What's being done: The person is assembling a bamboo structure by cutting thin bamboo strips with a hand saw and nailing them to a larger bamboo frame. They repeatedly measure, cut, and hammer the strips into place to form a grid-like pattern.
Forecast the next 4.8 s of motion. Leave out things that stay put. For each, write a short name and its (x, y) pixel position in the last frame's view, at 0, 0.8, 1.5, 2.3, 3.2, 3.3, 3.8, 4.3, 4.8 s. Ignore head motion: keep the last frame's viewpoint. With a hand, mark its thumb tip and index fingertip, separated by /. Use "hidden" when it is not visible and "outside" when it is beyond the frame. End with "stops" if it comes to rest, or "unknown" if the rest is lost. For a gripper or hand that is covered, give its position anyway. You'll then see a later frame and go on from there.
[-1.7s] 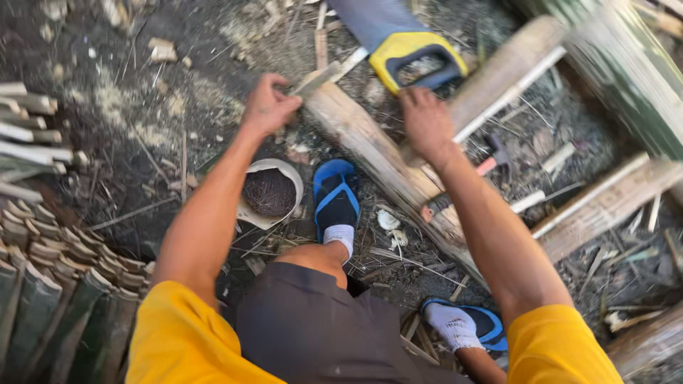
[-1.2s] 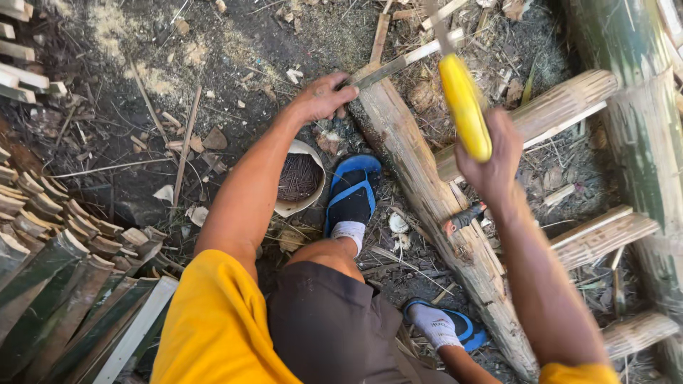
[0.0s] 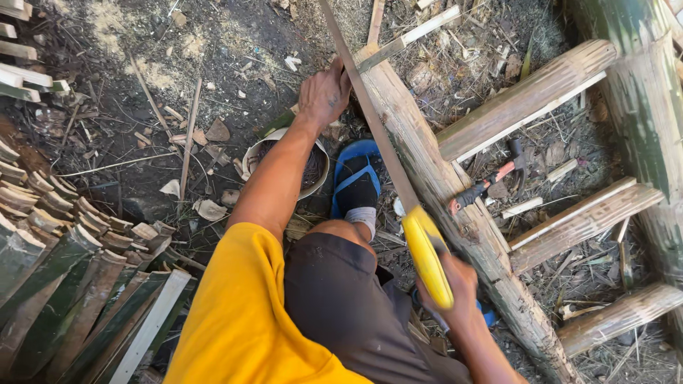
hand saw with yellow handle: (393, 171) (360, 92) (433, 143) (372, 116) (390, 132) (406, 167) (390, 75) (403, 157) (414, 192)
thin bamboo strip: (357, 70) (355, 72) (349, 59) (352, 79) (355, 73) (355, 75) (331, 83) (334, 83) (340, 78)
left hand: (346, 74)/(341, 64) (346, 73)/(340, 62) (330, 60)/(331, 52) (343, 72)/(343, 76) (346, 71)/(348, 76) (347, 70)/(348, 77) (341, 77)/(340, 67) (344, 75)/(339, 95) (351, 67)/(330, 101)
right hand: (421, 267)/(427, 242) (384, 185)/(395, 160) (443, 239)/(455, 228) (391, 201)/(403, 188) (409, 214)/(423, 212) (434, 257)/(441, 253) (394, 136)/(410, 139) (413, 222)/(421, 220) (431, 264)/(436, 255)

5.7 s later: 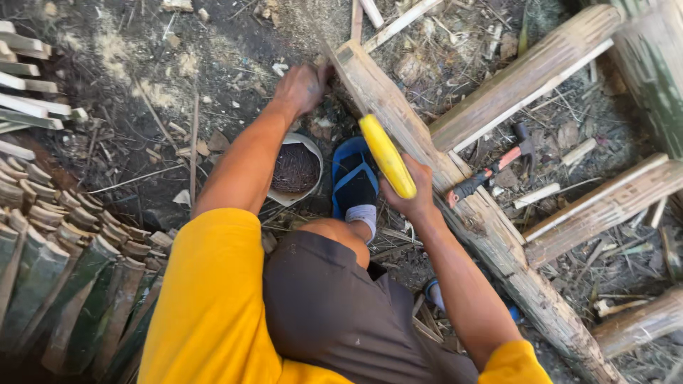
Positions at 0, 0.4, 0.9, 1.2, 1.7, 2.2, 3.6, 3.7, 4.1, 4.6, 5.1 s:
hand saw with yellow handle: (361, 109) (369, 121) (407, 134) (380, 149) (376, 163) (373, 160) (385, 167) (357, 125) (361, 128) (373, 145) (377, 163)
thin bamboo strip: (320, 73) (322, 70) (270, 42) (285, 84) (302, 87) (301, 90) (306, 86) (307, 89) (318, 86) (342, 78) (346, 75)
left hand: (327, 62)/(316, 91) (332, 60)/(316, 93) outside (254, 87)/(263, 77) (326, 66)/(316, 78) (333, 65)/(330, 79) (332, 61)/(327, 66) (333, 64)/(328, 67) (316, 65)/(318, 71) (324, 85)/(325, 105) (343, 71)/(323, 108)
right hand: (387, 175)/(396, 174) (396, 188)/(404, 183) (422, 208)/(429, 200) (404, 215)/(411, 208) (399, 221)/(403, 218) (399, 222)/(405, 220) (420, 242)/(419, 224) (390, 185)/(397, 179) (392, 184)/(400, 183) (406, 208)/(413, 205) (414, 233)/(417, 220)

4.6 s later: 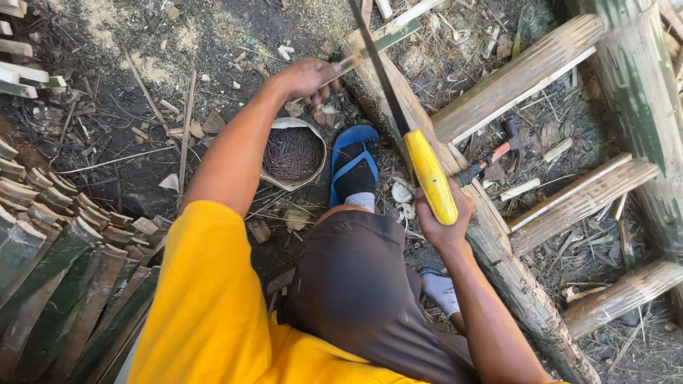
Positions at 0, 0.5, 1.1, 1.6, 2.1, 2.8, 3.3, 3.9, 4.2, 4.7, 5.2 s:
hand saw with yellow handle: (401, 119) (400, 141) (398, 143) (404, 53) (514, 58) stops
claw hammer with red and black handle: (489, 160) (489, 160) (489, 160) (489, 160) (489, 160) (500, 200) (470, 192) (462, 199) (458, 185) (455, 154) (447, 145)
thin bamboo strip: (352, 60) (358, 56) (352, 56) (354, 53) (407, 141) (422, 135) (419, 134) (419, 134) (413, 120) (410, 121) (408, 116)
left hand: (336, 64)/(333, 86) (357, 51)/(332, 89) (349, 51)/(325, 89) (354, 53)/(329, 77) (391, 134)/(418, 133) (417, 128)/(440, 120) (284, 143)/(287, 138) (324, 135)/(328, 132) (400, 91)/(406, 83) (399, 88)/(400, 85) (397, 90)/(398, 85)
right hand: (420, 190)/(427, 187) (424, 215)/(428, 203) (423, 215)/(426, 197) (415, 124)/(424, 114) (537, 127)/(558, 109) (485, 188)/(488, 190) (457, 195)/(455, 198) (452, 204)/(449, 199) (449, 203)/(449, 189) (444, 186)/(455, 163) (434, 172)/(451, 145)

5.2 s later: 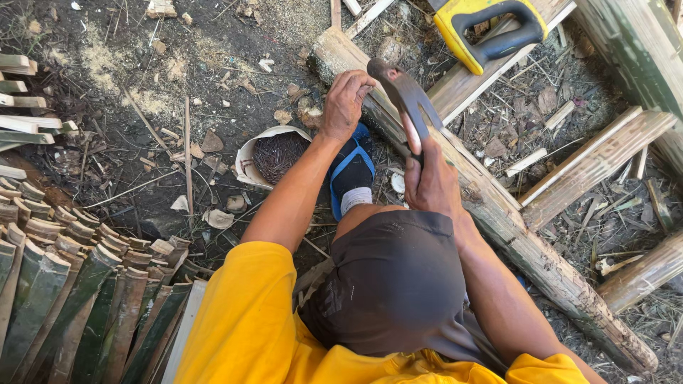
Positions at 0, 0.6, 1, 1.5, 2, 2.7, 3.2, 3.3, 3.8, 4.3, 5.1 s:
claw hammer with red and black handle: (412, 130) (403, 117) (480, 142) (454, 138) (461, 143) (512, 182) (541, 199) (571, 214) (481, 189) (432, 123) (374, 84)
thin bamboo strip: (390, 111) (393, 109) (413, 104) (395, 108) (390, 111) (392, 110) (393, 106) (392, 108) (391, 104) (396, 91) (352, 80)
left hand: (369, 88)/(369, 83) (365, 87)/(368, 81) (282, 165)/(274, 160) (276, 160)/(273, 161) (355, 153)/(356, 145) (442, 148)/(442, 144) (443, 149)/(443, 145) (442, 149)/(443, 145) (436, 147)/(437, 143) (331, 129)/(333, 125) (285, 167)/(283, 173)
right hand: (410, 160)/(421, 130) (401, 148)/(408, 133) (456, 160)/(471, 151) (438, 157)/(449, 148) (433, 167)/(445, 157) (481, 201)/(488, 187) (493, 219)/(497, 205) (504, 228)/(514, 211) (453, 208)/(456, 203) (423, 145)/(432, 128) (383, 113)/(391, 109)

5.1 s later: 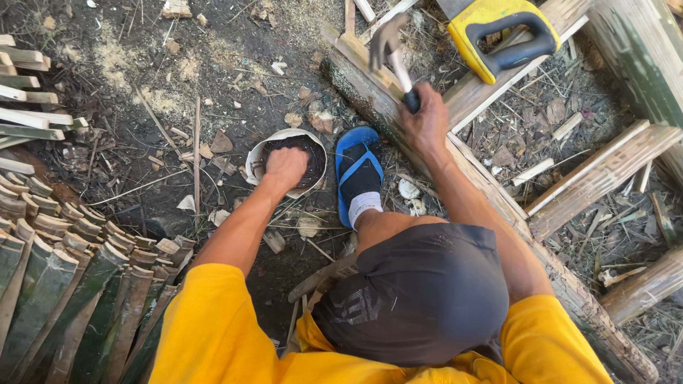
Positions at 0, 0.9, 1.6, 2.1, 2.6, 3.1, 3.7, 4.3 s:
claw hammer with red and black handle: (400, 73) (421, 78) (437, 100) (440, 109) (438, 127) (444, 128) (465, 121) (545, 162)
thin bamboo strip: (374, 73) (383, 82) (389, 84) (388, 82) (391, 88) (376, 78) (381, 82) (510, 16)
left hand: (303, 158)/(301, 164) (385, 82)/(387, 75) (392, 83)/(393, 80) (392, 83)/(392, 81) (389, 85)/(390, 80) (362, 72)/(378, 71) (363, 71)/(377, 69) (499, 30)/outside
right hand: (404, 104)/(413, 100) (409, 113)/(425, 100) (432, 138)/(440, 123) (440, 150)/(444, 138) (430, 154)/(442, 136) (441, 160)/(447, 153) (449, 158)/(448, 148) (517, 161)/(520, 167)

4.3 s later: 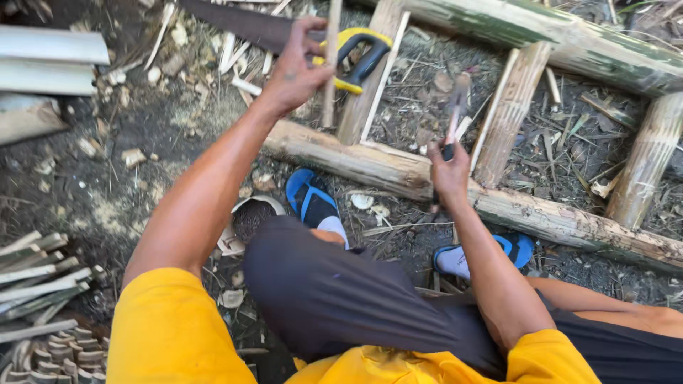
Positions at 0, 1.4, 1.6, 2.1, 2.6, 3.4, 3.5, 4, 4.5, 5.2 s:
claw hammer with red and black handle: (451, 133) (530, 125) (531, 123) (528, 126) (529, 126) (529, 127) (528, 128) (482, 116) (409, 77) (412, 67)
thin bamboo strip: (332, 59) (452, 27) (453, 39) (450, 43) (454, 35) (455, 39) (456, 36) (443, 41) stops
left hand: (331, 70)/(320, 20) (451, 20)/(432, 22) (450, 32)/(435, 38) (448, 38)/(429, 44) (453, 29)/(438, 35) (454, 32)/(433, 37) (455, 25)/(443, 33) (439, 16)/outside (449, 20)/outside (448, 29)/outside
right hand: (430, 144)/(436, 147) (506, 127)/(503, 139) (508, 125)/(504, 138) (507, 129)/(502, 141) (507, 130)/(504, 140) (506, 129)/(504, 140) (505, 132)/(503, 143) (479, 124)/(480, 122) (460, 87)/(463, 79) (458, 85)/(466, 81)

